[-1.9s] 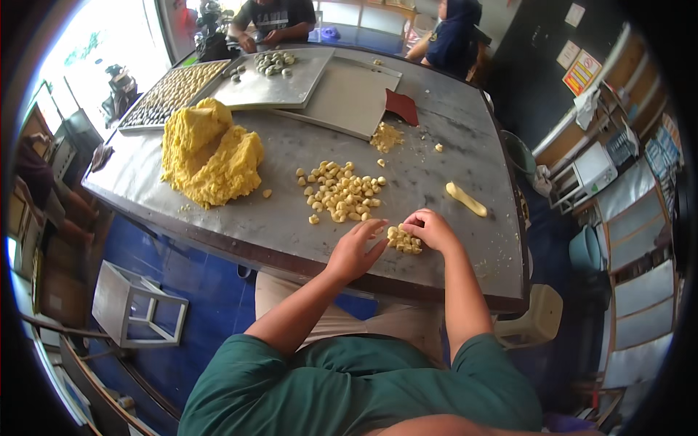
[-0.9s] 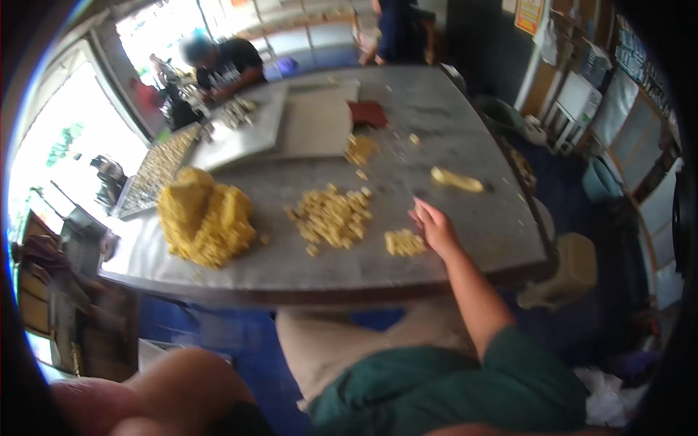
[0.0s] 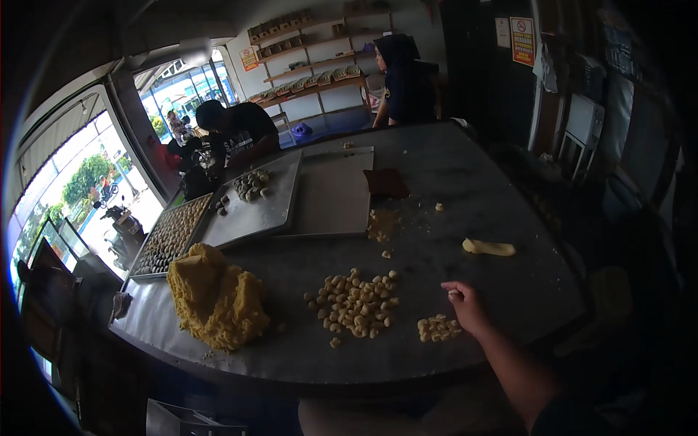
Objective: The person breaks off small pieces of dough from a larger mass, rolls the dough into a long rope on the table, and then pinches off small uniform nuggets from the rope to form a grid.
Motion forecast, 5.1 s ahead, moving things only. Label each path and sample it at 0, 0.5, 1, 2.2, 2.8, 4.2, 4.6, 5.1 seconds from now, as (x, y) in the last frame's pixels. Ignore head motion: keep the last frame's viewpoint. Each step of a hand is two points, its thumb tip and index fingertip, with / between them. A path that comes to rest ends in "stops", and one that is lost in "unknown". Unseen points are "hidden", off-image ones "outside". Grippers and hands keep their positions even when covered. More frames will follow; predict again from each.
left hand: (161, 424)/(140, 406) (124, 435)/(108, 415) unknown
right hand: (447, 294)/(444, 283) (444, 320)/(445, 316) (456, 285)/(453, 278) (445, 294)/(446, 293) (446, 334)/(452, 325) (462, 278)/(460, 273) (457, 281)/(454, 269) (422, 330)/(425, 321)

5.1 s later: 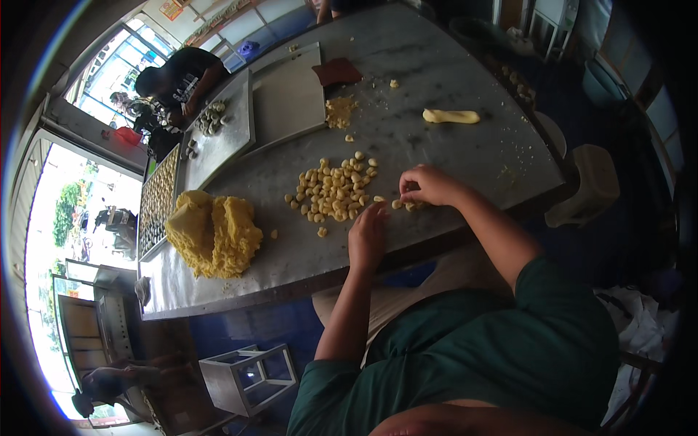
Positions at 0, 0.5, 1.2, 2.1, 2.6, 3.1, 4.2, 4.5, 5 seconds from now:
left hand: (382, 214)/(382, 204) (388, 208)/(383, 197) (411, 216)/(408, 210) (393, 205)/(390, 194) (397, 205)/(392, 194) (414, 196)/(406, 192) (387, 216)/(386, 207) (387, 218)/(385, 209) (394, 216)/(390, 200)
right hand: (404, 200)/(406, 191) (414, 164)/(412, 156) (419, 162)/(418, 159) (418, 198)/(422, 190) (420, 166)/(417, 158) (423, 157)/(418, 150) (426, 161)/(423, 159) (374, 150)/(360, 136) (432, 207)/(435, 199)

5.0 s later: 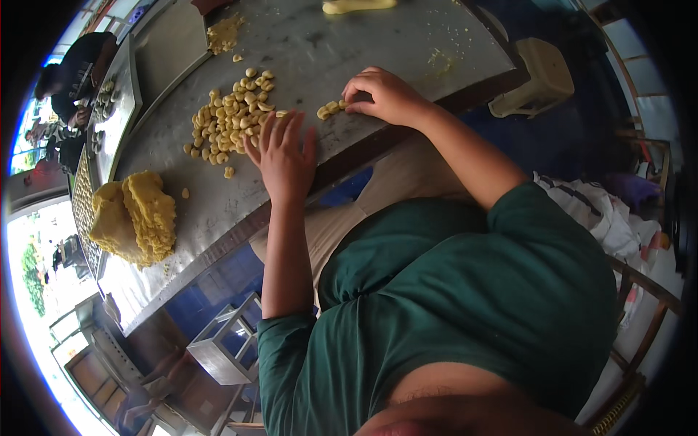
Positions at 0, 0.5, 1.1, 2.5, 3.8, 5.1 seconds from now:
bunch of dough nuggets: (230, 120) (230, 120) (230, 120) (230, 120) (240, 113) (275, 111)
left hand: (306, 129)/(297, 112) (325, 126)/(315, 117) (312, 127)/(302, 111) (311, 132)/(304, 118) (216, 130)/(199, 136) (286, 68)/(268, 60)
right hand: (351, 108)/(354, 98) (340, 82)/(328, 70) (348, 70)/(342, 66) (318, 102)/(305, 85) (233, 84)/(237, 65) (282, 65)/(260, 81)

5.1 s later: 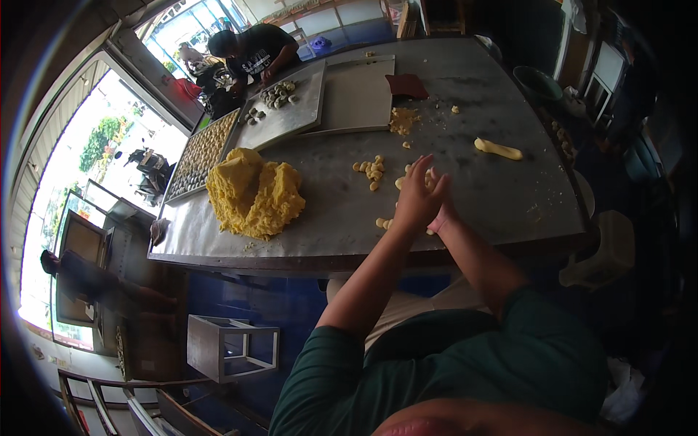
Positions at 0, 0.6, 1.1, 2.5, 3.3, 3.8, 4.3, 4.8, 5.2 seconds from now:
bunch of dough nuggets: (414, 198) (381, 188) (362, 202) (193, 225) stops
bunch of dough nuggets: hidden hidden (413, 222) (413, 222) (395, 202) (386, 214) (379, 218) stops
left hand: (440, 174)/(429, 161) (363, 185)/(375, 169) (335, 197)/(354, 183) (368, 197)/(353, 182) (377, 194)/(381, 190) (384, 216)/(379, 208) (360, 219)/(366, 207) (356, 213)/(371, 206) (362, 206)/(369, 204)
right hand: (431, 170)/(411, 173) (383, 180)/(380, 164) (424, 238)/(432, 196) (430, 171)/(446, 156) (391, 191)/(391, 175) (386, 219)/(384, 203) (374, 225)/(372, 205) (378, 228)/(384, 198) (401, 243)/(395, 217)

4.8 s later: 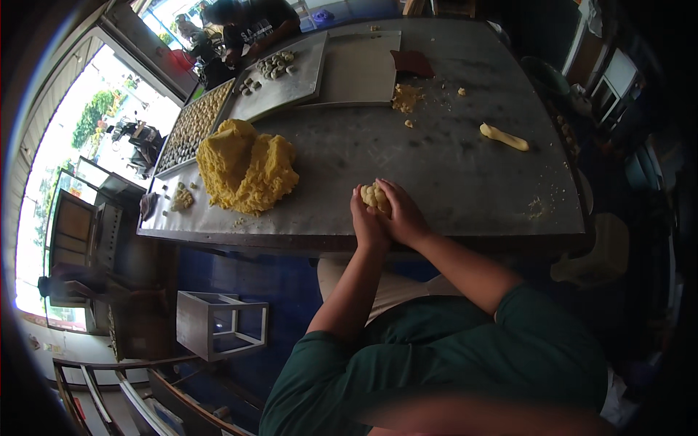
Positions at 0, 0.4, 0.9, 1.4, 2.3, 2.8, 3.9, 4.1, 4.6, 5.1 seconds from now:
yellow dough rope: (504, 137) (504, 137) (504, 137) (504, 137) (504, 137) (504, 137) (455, 177) (447, 182) (438, 192) (438, 184)
bunch of dough nuggets: (375, 198) (376, 198) (355, 198) (355, 204) (245, 162) (184, 191) stops
left hand: (352, 192)/(368, 184) (358, 184)/(366, 182) (337, 195)/(354, 183) (331, 197)/(352, 187) (216, 159)/(233, 161) (297, 216)/(294, 210) (366, 222)/(365, 214) (394, 226)/(392, 207) (410, 218)/(414, 209) (432, 205)/(430, 176)
right hand: (374, 209)/(383, 177) (397, 225)/(393, 198) (400, 181)/(404, 169) (433, 158)/(435, 155) (425, 197)/(427, 174) (409, 194)/(412, 176) (403, 194)/(407, 159) (408, 200)/(418, 168) (438, 224)/(433, 204) (441, 189)/(442, 167)

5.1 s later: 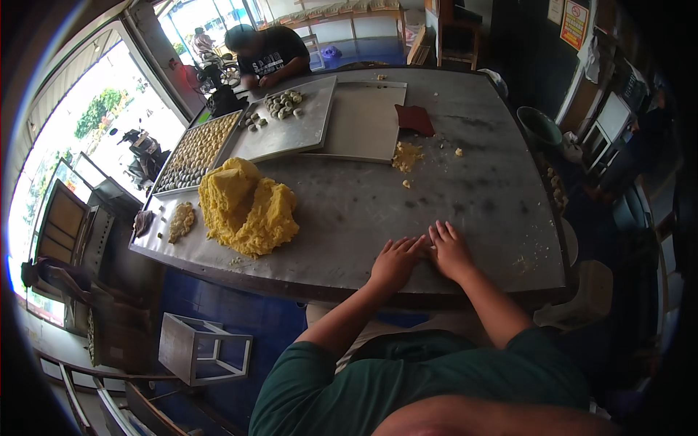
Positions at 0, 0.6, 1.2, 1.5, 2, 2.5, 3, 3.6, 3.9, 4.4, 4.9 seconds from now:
yellow dough rope: (428, 246) (427, 250) (422, 238) (425, 266) (418, 245) (425, 237) (396, 240) (410, 263) (417, 238) (417, 239) (414, 251)
left hand: (420, 264)/(421, 236) (415, 224)/(412, 201) (412, 221)/(412, 197) (417, 285)/(415, 258) (398, 248)/(398, 227) (403, 224)/(395, 204) (381, 227)/(372, 207) (402, 250)/(396, 229) (386, 221)/(379, 200) (369, 220)/(357, 200) (367, 237)/(353, 218)
right hand: (430, 248)/(433, 228) (414, 223)/(424, 199) (414, 221)/(423, 190) (406, 283)/(411, 253) (396, 247)/(399, 217) (409, 227)/(420, 200) (390, 226)/(402, 204) (418, 260)/(428, 234) (441, 223)/(458, 197) (457, 228)/(474, 203) (464, 224)/(481, 200)

